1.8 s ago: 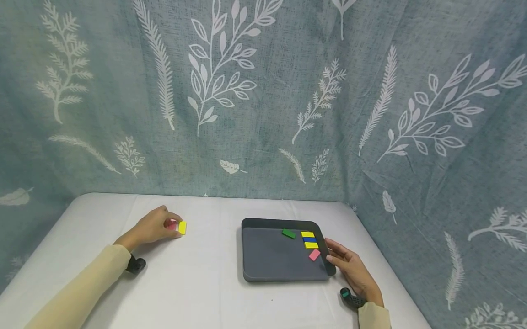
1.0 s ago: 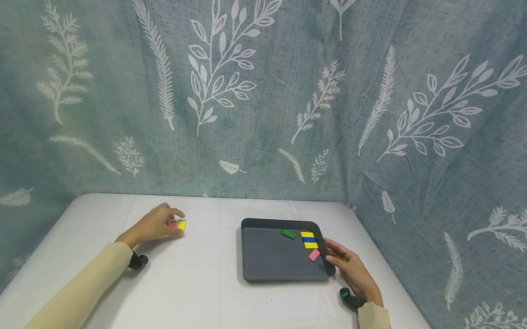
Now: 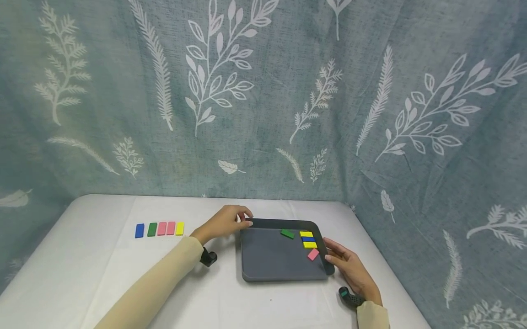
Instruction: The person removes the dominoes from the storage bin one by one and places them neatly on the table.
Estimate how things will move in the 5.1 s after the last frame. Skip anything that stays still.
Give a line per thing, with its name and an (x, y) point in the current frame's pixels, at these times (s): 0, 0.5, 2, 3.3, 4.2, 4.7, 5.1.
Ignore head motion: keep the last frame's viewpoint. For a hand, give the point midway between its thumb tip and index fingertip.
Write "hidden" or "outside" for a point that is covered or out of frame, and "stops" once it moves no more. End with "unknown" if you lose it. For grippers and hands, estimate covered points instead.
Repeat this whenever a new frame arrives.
left hand: (259, 219) (279, 221) (292, 229) (297, 238) (296, 239) (292, 238) (290, 236)

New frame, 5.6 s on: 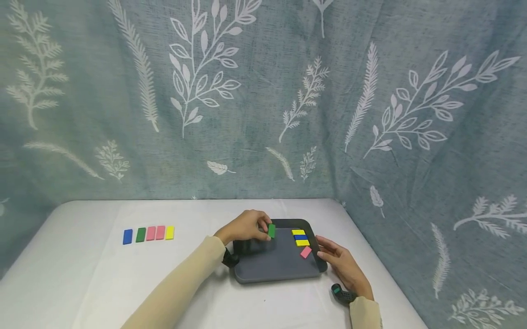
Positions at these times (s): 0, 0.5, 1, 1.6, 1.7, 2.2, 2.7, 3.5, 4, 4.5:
green domino: (272, 230) (262, 228) (245, 227) (227, 230) (220, 231) (201, 235) (176, 237) (135, 248) (126, 253) (122, 255)
left hand: (277, 229) (267, 227) (252, 226) (233, 230) (228, 230) (209, 234) (185, 236) (146, 244) (138, 251) (134, 253)

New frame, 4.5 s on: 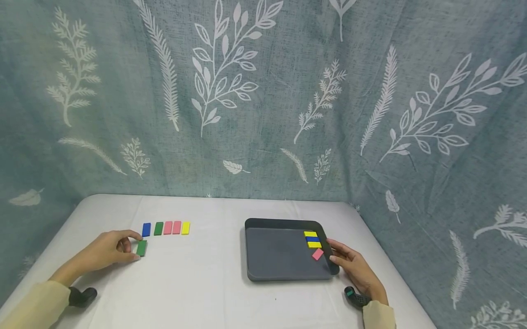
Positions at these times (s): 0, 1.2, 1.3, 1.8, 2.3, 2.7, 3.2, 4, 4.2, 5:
left hand: (153, 246) (153, 242) (153, 240) (154, 229) (154, 228) (159, 223) (200, 210) (265, 215) (275, 216) (311, 235)

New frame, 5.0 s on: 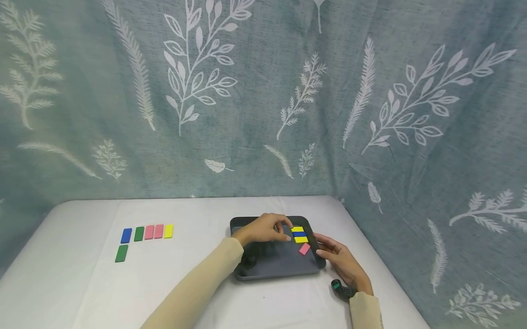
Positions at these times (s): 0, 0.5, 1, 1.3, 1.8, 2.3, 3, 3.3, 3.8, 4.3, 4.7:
pink domino: (305, 249) (305, 249) (305, 249) (304, 249) (303, 251) (301, 250) (291, 234) (280, 230) (253, 226) (224, 228) (205, 231)
left hand: (297, 231) (308, 241) (307, 242) (309, 244) (310, 247) (307, 247) (296, 232) (285, 229) (258, 226) (232, 227) (212, 230)

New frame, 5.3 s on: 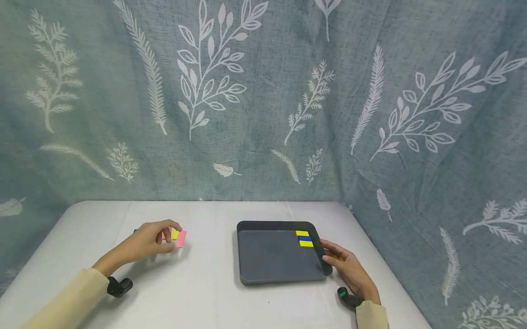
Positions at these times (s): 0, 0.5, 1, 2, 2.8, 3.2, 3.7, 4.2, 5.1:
pink domino: (181, 239) (156, 247) (146, 249) stops
left hand: (188, 237) (166, 244) (157, 247) (155, 249) (189, 227) (218, 220) (249, 218) (281, 221) (300, 226)

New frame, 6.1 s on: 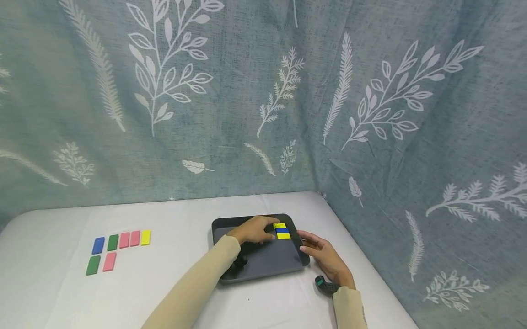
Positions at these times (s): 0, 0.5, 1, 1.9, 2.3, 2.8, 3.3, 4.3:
yellow domino: (279, 226) (280, 225) (280, 228) (278, 232) (277, 233) (273, 233) (267, 228) (245, 225)
left hand: (283, 227) (283, 231) (282, 231) (284, 231) (283, 232) (279, 231) (274, 227) (251, 224)

